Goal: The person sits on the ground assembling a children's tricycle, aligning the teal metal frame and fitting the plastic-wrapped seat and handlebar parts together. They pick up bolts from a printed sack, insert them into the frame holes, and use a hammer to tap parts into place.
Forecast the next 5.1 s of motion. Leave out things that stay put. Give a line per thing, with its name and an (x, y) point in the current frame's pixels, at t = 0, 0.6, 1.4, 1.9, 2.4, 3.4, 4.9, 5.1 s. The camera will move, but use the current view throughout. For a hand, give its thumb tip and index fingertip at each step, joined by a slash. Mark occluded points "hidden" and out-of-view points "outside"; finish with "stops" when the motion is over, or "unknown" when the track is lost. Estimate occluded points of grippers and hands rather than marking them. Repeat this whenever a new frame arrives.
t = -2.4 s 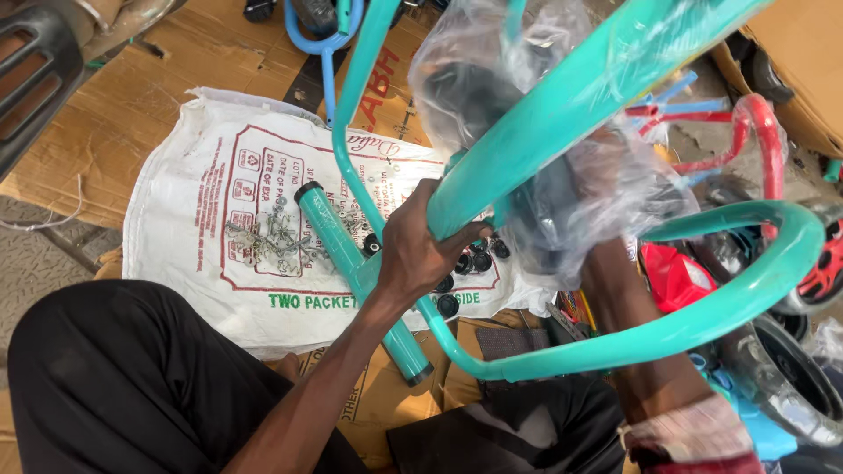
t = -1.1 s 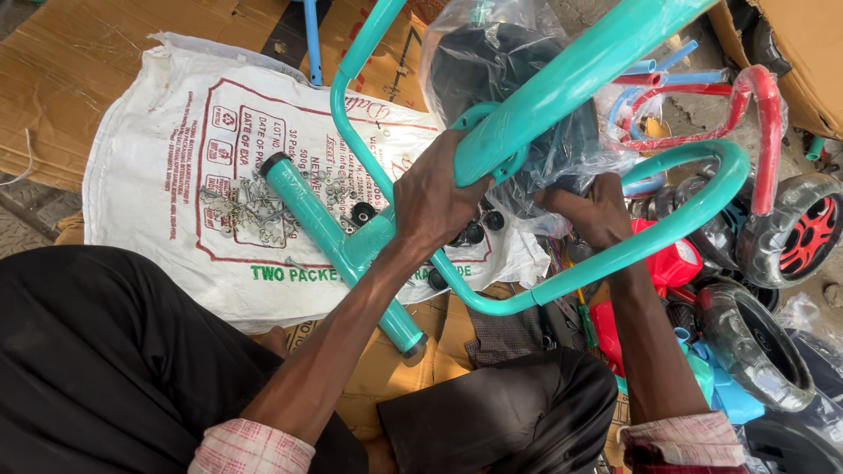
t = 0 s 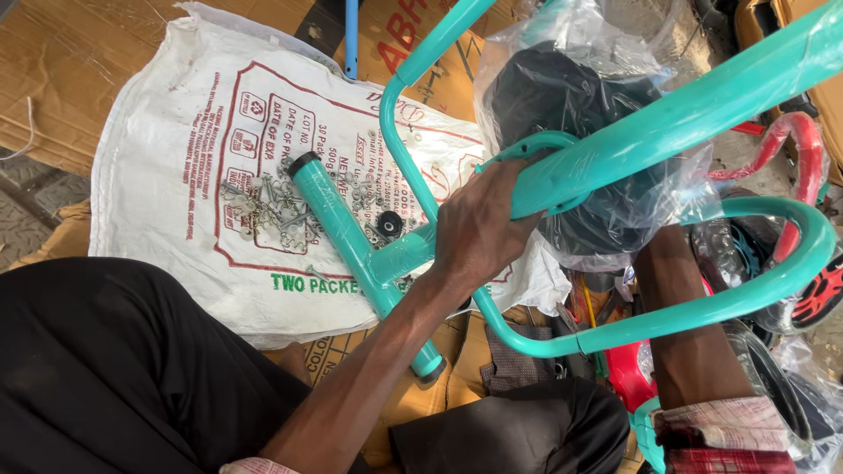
teal metal tricycle frame: (560, 178) (564, 175) (560, 178) (558, 177) (559, 173) (552, 172) (445, 159) (456, 149)
plastic-wrapped black seat: (593, 151) (603, 155) (589, 158) (592, 157) (593, 163) (585, 148) (559, 209) (574, 192)
left hand: (543, 212)/(524, 167) (531, 208)/(524, 165) (523, 212)/(520, 165) (521, 215)/(520, 164) (522, 212)/(522, 165) (519, 208)/(513, 159) (442, 242)/(441, 235) (453, 247)/(448, 234)
right hand: (645, 124)/(631, 105) (645, 198)/(654, 180) (617, 232)/(618, 197) (642, 222)/(633, 192) (668, 268)/(652, 275) (544, 250)/(553, 187) (693, 266)/(693, 228) (599, 203)/(579, 176)

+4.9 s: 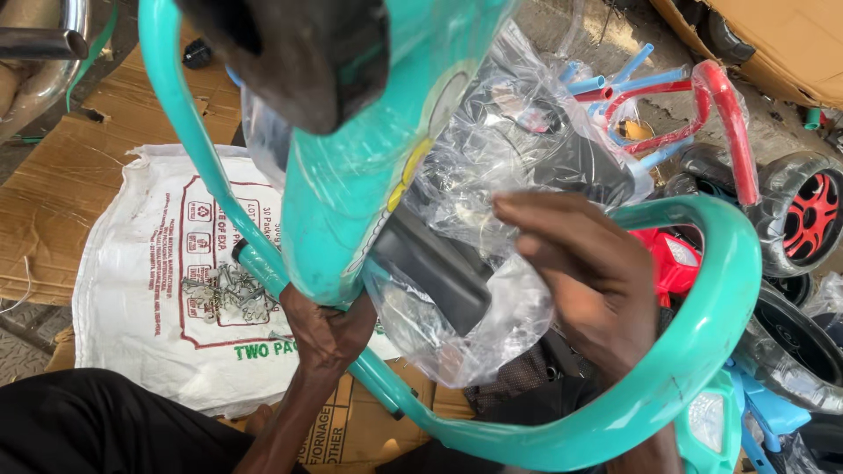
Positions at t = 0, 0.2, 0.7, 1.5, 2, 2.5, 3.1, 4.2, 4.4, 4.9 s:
teal metal tricycle frame: (345, 211) (352, 200) (394, 201) (423, 201) (438, 190) (442, 196) stops
plastic-wrapped black seat: (461, 224) (450, 207) (456, 209) (480, 188) (504, 166) (515, 167) (515, 173) (498, 173) (503, 172) (510, 175)
left hand: (364, 281)/(360, 276) (376, 283)/(368, 273) (387, 262)/(369, 235) (418, 251)/(392, 211) (427, 233)/(409, 192) (429, 234)/(412, 193) (434, 238)/(414, 193) stops
right hand: (522, 247)/(512, 215) (475, 210)/(448, 193) (468, 216)/(447, 200) (501, 178)/(495, 172) (545, 149)/(525, 149) (554, 160)/(538, 139) (529, 155)/(511, 144) (516, 167)/(501, 152) (531, 159)/(510, 149) (542, 141)/(519, 145)

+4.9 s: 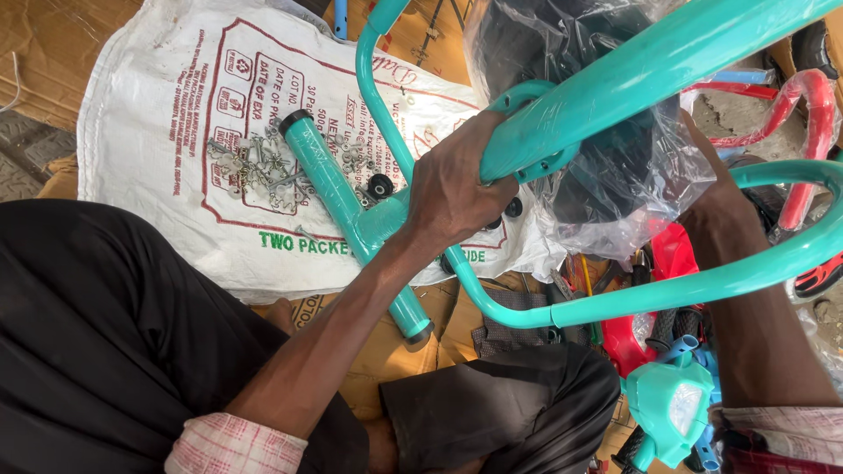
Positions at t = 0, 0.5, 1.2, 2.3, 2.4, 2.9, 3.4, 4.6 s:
right hand: (648, 103)/(614, 100) (654, 112)/(619, 109) (654, 139)/(644, 122) (625, 135)/(634, 101) (621, 131)/(630, 98) (619, 125)/(614, 93) (613, 126)/(601, 94) (658, 112)/(631, 88)

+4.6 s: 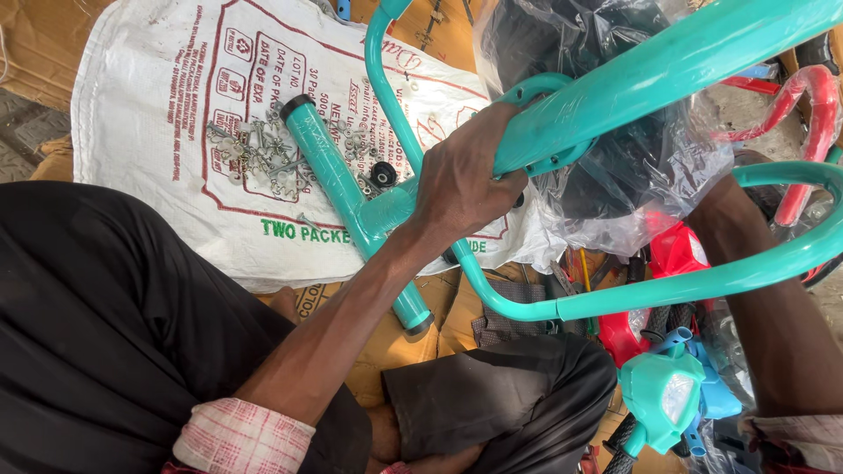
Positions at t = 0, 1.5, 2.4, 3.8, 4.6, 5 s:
teal metal tricycle frame: (547, 129) (545, 128) (552, 129) (544, 130) (523, 97) (511, 61)
plastic-wrapped black seat: (599, 125) (594, 124) (599, 126) (591, 134) (590, 117) (593, 96)
left hand: (516, 172)/(514, 107) (515, 170)/(513, 111) (519, 168)/(517, 115) (513, 172)/(507, 111) (488, 169)/(481, 130) (499, 131)/(489, 97)
right hand: (664, 106)/(638, 81) (658, 111)/(628, 107) (665, 110)/(638, 111) (626, 160)/(609, 164) (531, 296)/(546, 274) (578, 290)/(583, 297)

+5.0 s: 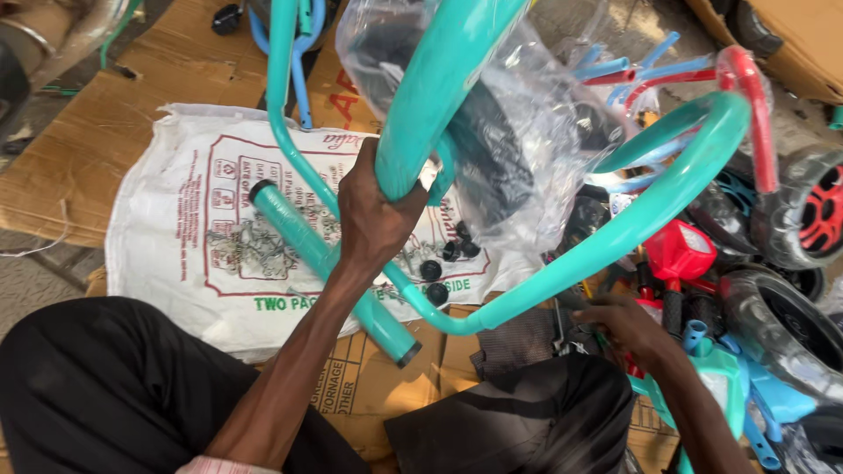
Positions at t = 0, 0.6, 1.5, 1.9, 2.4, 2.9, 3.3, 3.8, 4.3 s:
teal metal tricycle frame: (412, 125) (348, 49) (337, 62) (351, 70) (360, 78) (358, 78) (363, 75) (372, 72) (453, 98)
plastic-wrapped black seat: (487, 132) (464, 62) (443, 79) (449, 73) (439, 82) (441, 79) (445, 74) (455, 82) (465, 81)
hammer: (574, 309) (659, 283) (548, 65) (506, 100) (496, 86) (489, 56) (488, 124) (527, 299) (486, 321)
left hand: (422, 179)/(405, 155) (380, 125)/(363, 79) (369, 143)/(357, 124) (375, 139)/(355, 94) (373, 143)/(350, 98) (372, 141)/(351, 99) (379, 140)/(357, 99) (386, 138)/(366, 99) (425, 146)/(412, 100)
right hand: (586, 308)/(595, 314) (630, 365)/(627, 330) (548, 156)/(544, 150) (552, 176)/(539, 147) (565, 164)/(559, 118) (560, 128)/(563, 99) (536, 206)/(535, 167) (517, 330)/(517, 333) (740, 256)/(729, 245)

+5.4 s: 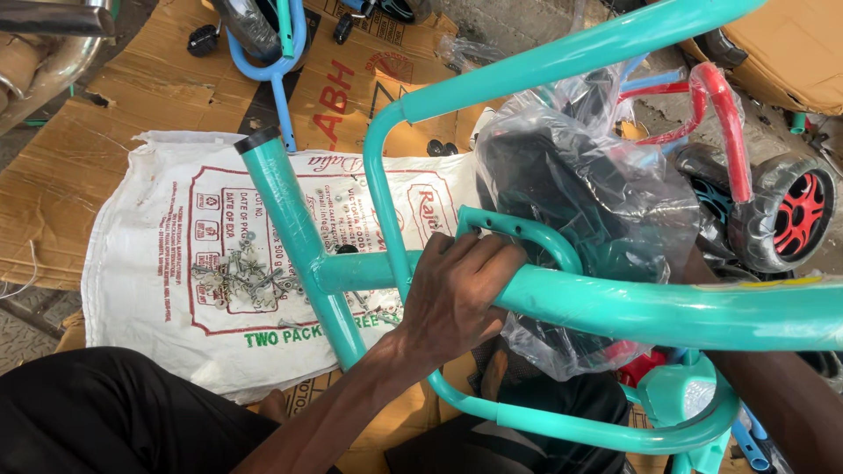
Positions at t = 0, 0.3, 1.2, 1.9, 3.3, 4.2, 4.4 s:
teal metal tricycle frame: (566, 300) (557, 287) (338, 116) (392, 111) (490, 121) (414, 142) (375, 157)
plastic-wrapped black seat: (580, 217) (564, 209) (491, 156) (481, 124) (477, 89) (467, 162) (459, 172)
hammer: (494, 373) (494, 373) (512, 340) hidden (727, 103) (683, 57) outside
left hand: (500, 303)/(511, 266) (494, 293)/(507, 246) (383, 197)/(374, 177) (415, 192)/(401, 168) (479, 180)/(443, 159) (436, 217)/(385, 194) (400, 218)/(400, 203)
right hand: (572, 195)/(568, 183) (578, 206)/(574, 199) (494, 327)/(500, 322) (812, 191)/outside (601, 182)/(618, 115) (534, 118)/(532, 107) (554, 71)/(544, 23)

